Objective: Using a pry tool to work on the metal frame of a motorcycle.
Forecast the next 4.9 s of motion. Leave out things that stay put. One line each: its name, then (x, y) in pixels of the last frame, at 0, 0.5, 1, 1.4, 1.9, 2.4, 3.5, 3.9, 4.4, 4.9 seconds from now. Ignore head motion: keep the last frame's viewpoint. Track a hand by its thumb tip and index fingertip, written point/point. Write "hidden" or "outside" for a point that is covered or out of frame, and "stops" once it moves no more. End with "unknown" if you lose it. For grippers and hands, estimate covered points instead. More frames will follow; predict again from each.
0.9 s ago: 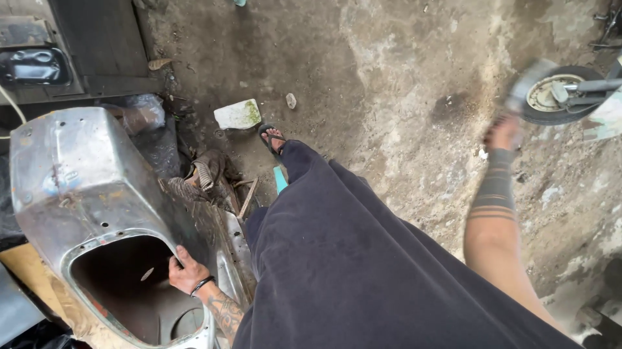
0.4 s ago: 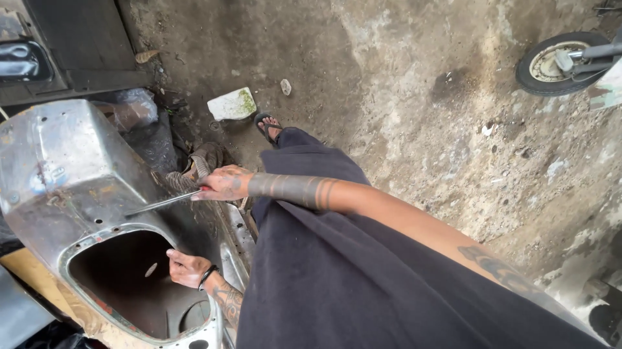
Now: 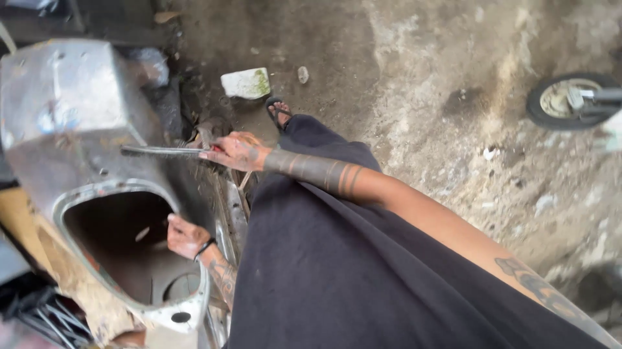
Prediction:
metal wire brush: (170, 151) (174, 166) (181, 167) (180, 165) (212, 179) (232, 187) (225, 119) (243, 241) (220, 133) (240, 259)
left hand: (173, 215)/(185, 217) (176, 210)/(186, 214) (176, 212)/(186, 214) (172, 211)/(188, 216) (175, 210)/(189, 214) (178, 214)/(182, 215) (265, 240)/(250, 253) stops
right hand: (209, 153)/(215, 146) (193, 162)/(204, 161) (208, 165)/(223, 166) (205, 163)/(229, 163) (235, 177)/(241, 175) (253, 190)/(269, 196) (237, 114)/(244, 106) (249, 237)/(249, 227) (231, 138)/(234, 119) (246, 253)/(243, 238)

